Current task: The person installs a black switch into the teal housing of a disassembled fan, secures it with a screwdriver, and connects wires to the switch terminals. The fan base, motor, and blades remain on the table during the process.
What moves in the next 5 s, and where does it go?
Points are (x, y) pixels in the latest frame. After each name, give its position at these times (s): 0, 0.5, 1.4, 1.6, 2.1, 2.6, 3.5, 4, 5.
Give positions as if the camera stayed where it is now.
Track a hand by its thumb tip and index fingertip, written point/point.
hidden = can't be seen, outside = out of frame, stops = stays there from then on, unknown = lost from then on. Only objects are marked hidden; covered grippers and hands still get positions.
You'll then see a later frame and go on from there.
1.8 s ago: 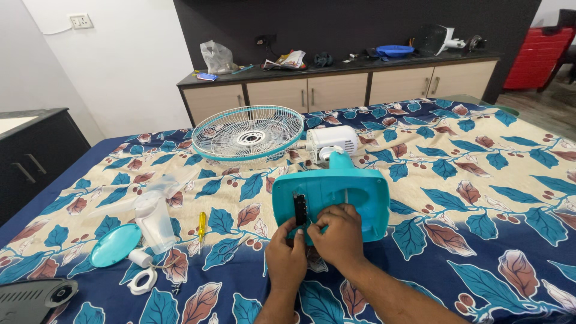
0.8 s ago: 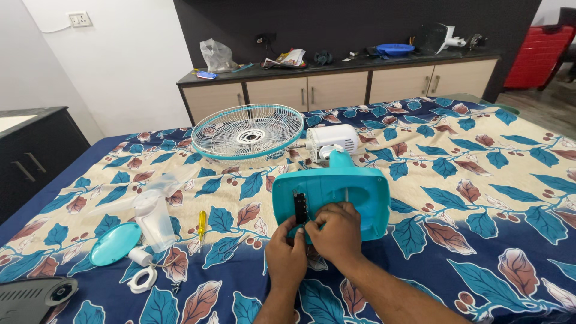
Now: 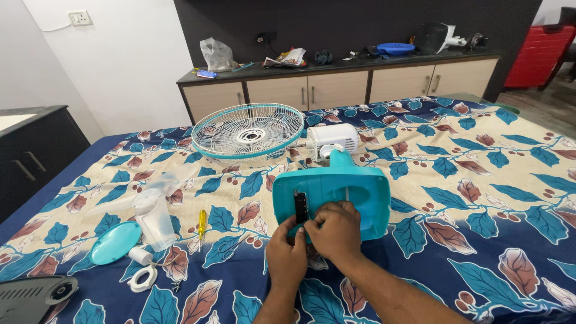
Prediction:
right hand: (308, 223)/(317, 230) (310, 223)/(314, 227) (310, 217)/(314, 219) (310, 223)/(313, 224) (310, 221)/(313, 220) (311, 219)/(314, 216) (312, 220)/(316, 223) (311, 219)/(314, 220) (311, 219)/(313, 212)

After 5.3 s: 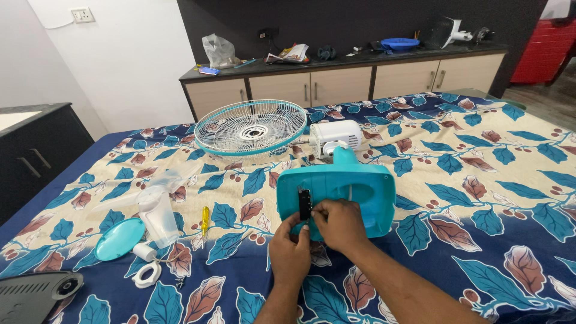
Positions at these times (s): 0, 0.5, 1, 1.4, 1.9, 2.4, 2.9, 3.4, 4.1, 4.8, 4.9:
white fan cable with thin wire leads: (314, 212) (335, 233) (338, 236) (336, 237) (337, 240) (335, 240) (336, 238) (334, 238) (317, 215) stops
left hand: (305, 227)/(299, 215) (293, 224)/(295, 216) (300, 245)/(297, 240) (313, 262)/(311, 257) (322, 264)/(320, 260) (317, 267)/(313, 251) (318, 266)/(316, 264) (310, 258)/(305, 254) (298, 231)/(280, 212) stops
right hand: (314, 213)/(314, 212) (341, 222)/(343, 214) (339, 249)/(337, 246) (337, 251)/(336, 241) (330, 263)/(329, 253) (329, 263)/(327, 256) (325, 271)/(326, 261) (334, 247)/(333, 239) (315, 217)/(320, 220) (314, 213)/(319, 215) (313, 214)/(318, 215)

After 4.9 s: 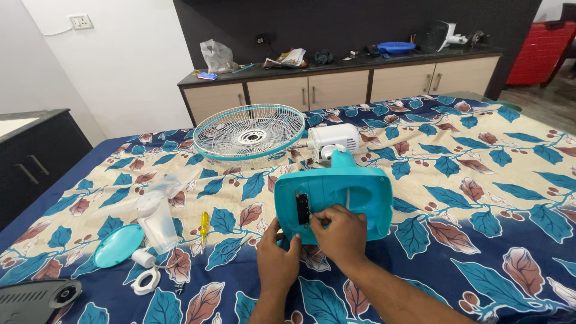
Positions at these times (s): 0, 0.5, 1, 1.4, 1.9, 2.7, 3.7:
white fan cable with thin wire leads: (314, 216) (313, 213) (313, 210) (313, 210) (314, 212) (337, 243) (332, 241)
left hand: (298, 235)/(279, 216) (299, 236)/(281, 216) (300, 236)/(281, 216) (300, 236)/(281, 216) (300, 236)/(281, 216) (284, 239)/(281, 233) (171, 263)/(162, 260)
right hand: (311, 218)/(316, 219) (310, 217)/(312, 216) (307, 216)/(310, 203) (306, 216)/(310, 210) (311, 220)/(311, 211) (335, 256)/(341, 236) (298, 299)/(301, 290)

